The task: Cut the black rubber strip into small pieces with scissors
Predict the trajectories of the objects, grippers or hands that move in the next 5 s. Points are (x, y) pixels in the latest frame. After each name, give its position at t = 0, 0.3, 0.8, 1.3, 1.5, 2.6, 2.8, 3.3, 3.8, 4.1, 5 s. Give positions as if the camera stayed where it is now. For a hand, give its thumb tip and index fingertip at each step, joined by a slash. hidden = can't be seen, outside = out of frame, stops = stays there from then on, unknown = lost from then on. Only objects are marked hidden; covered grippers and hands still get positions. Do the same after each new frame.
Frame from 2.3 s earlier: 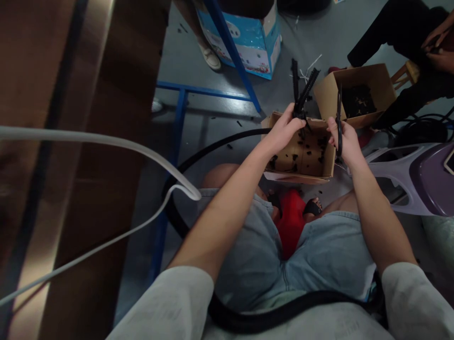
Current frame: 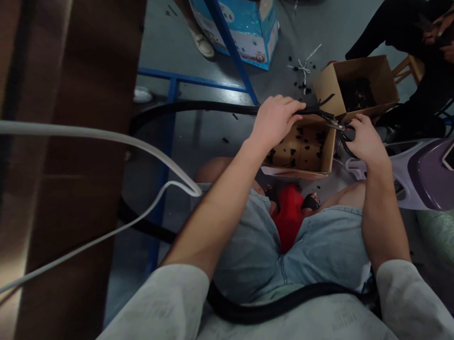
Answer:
black-handled scissors: (340, 127) (338, 128) (336, 128) (335, 132) (333, 133) (334, 128) (331, 129) (331, 125) (334, 130) (328, 130) (328, 129)
long black rubber strip: (177, 106) (179, 103) (181, 110) (179, 107) (179, 104) (182, 113) (182, 112) (181, 121) (183, 110) stops
right hand: (337, 136)/(341, 128) (334, 135)/(336, 131) (337, 131)/(338, 130) (334, 137)/(338, 139) (330, 145)/(335, 139) (330, 140)/(337, 136) (329, 139)/(333, 132) (325, 140)/(334, 132) (328, 141)/(336, 135) (323, 144)/(334, 140) (319, 141)/(330, 135)

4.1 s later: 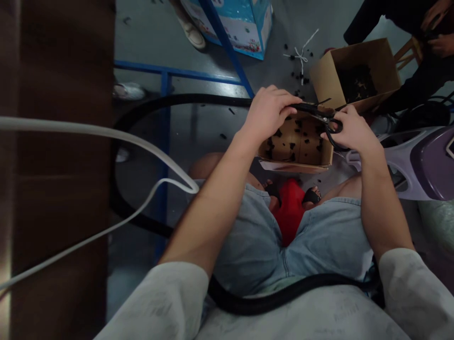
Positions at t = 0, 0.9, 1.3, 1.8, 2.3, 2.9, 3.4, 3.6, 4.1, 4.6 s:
black-handled scissors: (327, 121) (327, 119) (328, 119) (326, 119) (335, 118) (345, 108) (335, 110) (348, 109) (342, 108) (341, 109)
long black rubber strip: (172, 100) (173, 99) (173, 101) (173, 103) (179, 128) (209, 146) (304, 111) (298, 98) (238, 142) (193, 142)
left hand: (296, 110)/(303, 104) (292, 107)/(300, 101) (292, 106)/(299, 100) (288, 103)/(296, 97) (288, 99)/(292, 92) (307, 119)/(305, 122) (311, 113)/(311, 114) (303, 101)/(304, 107) (310, 124)/(312, 107) (307, 125)/(312, 116)
right hand: (323, 135)/(334, 131) (318, 133)/(330, 126) (318, 133)/(331, 126) (316, 129)/(329, 125) (323, 116)/(332, 123) (322, 114)/(324, 112) (314, 113)/(314, 117) (323, 104)/(324, 110) (318, 103)/(320, 110) (320, 108)/(324, 105)

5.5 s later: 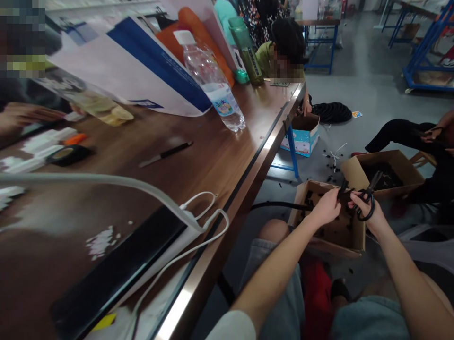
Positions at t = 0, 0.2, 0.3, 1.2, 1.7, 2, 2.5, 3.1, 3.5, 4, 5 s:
black-handled scissors: (368, 195) (367, 195) (368, 195) (376, 195) (380, 195) (370, 196) (364, 198) (355, 205) (366, 197) (364, 202) (355, 211)
long black rubber strip: (264, 204) (260, 218) (266, 210) (269, 191) (267, 197) (267, 198) (266, 205) (265, 195) (261, 208) (260, 211) (274, 183)
left hand: (340, 201)/(345, 191) (345, 202)/(350, 186) (340, 200)/(342, 189) (330, 201)/(336, 195) (331, 202)/(334, 195) (337, 204)/(341, 195) (340, 204)/(341, 199) (334, 205)/(342, 201) (342, 203)/(340, 201) (332, 189)/(333, 180) (329, 194)/(335, 190)

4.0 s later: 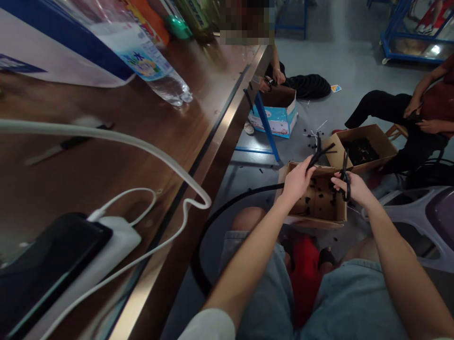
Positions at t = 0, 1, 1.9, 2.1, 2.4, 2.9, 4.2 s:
black-handled scissors: (344, 178) (335, 187) (330, 186) (328, 186) (321, 183) (316, 185) (326, 184)
long black rubber strip: (234, 200) (247, 168) (246, 168) (246, 164) (245, 165) (246, 163) (245, 173)
left hand: (312, 168)/(313, 158) (309, 173)/(316, 168) (305, 177)/(309, 173) (305, 177)/(311, 175) (301, 177)/(307, 175) (294, 175)/(303, 175) (304, 175)/(307, 168)
right hand: (330, 179)/(335, 178) (321, 187)/(327, 188) (318, 187)/(327, 196) (316, 186)/(323, 195) (312, 184)/(320, 197) (308, 184)/(315, 198) (315, 178)/(318, 190)

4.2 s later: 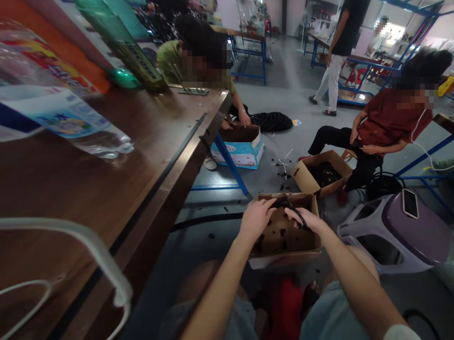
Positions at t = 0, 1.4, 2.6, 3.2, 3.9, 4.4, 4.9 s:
long black rubber strip: (202, 219) (198, 222) (203, 213) (202, 216) (201, 224) (202, 240) (278, 203)
left hand: (273, 208)/(276, 199) (276, 205)/(278, 198) (272, 206)/(275, 203) (271, 205)/(273, 200) (271, 205)/(275, 199) (271, 205)/(276, 202) (274, 203)/(277, 210)
right hand: (284, 208)/(289, 219) (295, 212)/(304, 211) (287, 215)/(301, 223) (286, 216)/(302, 222) (283, 213)/(295, 223) stops

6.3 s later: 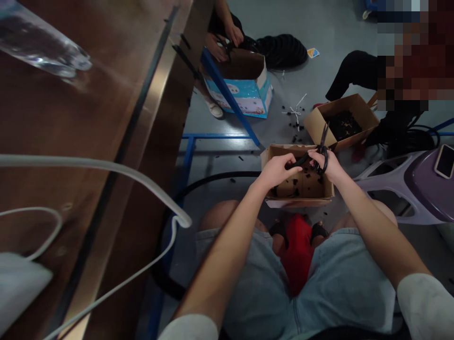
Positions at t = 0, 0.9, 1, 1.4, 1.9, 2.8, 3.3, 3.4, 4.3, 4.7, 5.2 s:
long black rubber strip: (209, 178) (207, 200) (207, 201) (210, 202) (212, 200) (214, 205) (296, 161) (294, 157) (297, 159) (296, 155) (297, 161)
left hand: (301, 168)/(294, 168) (303, 166)/(297, 170) (301, 164)/(298, 166) (298, 166)/(304, 157) (300, 166)/(307, 153) (301, 169)/(308, 160) (304, 164)/(308, 156) (304, 161)/(306, 155) (303, 161)/(307, 156) (303, 158)/(306, 152) (300, 165)/(299, 159)
right hand: (306, 151)/(308, 154) (305, 157)/(306, 158) (304, 158)/(304, 158) (302, 157)/(305, 157) (303, 156)/(306, 156) (300, 159)/(307, 162) (302, 155)/(304, 158) stops

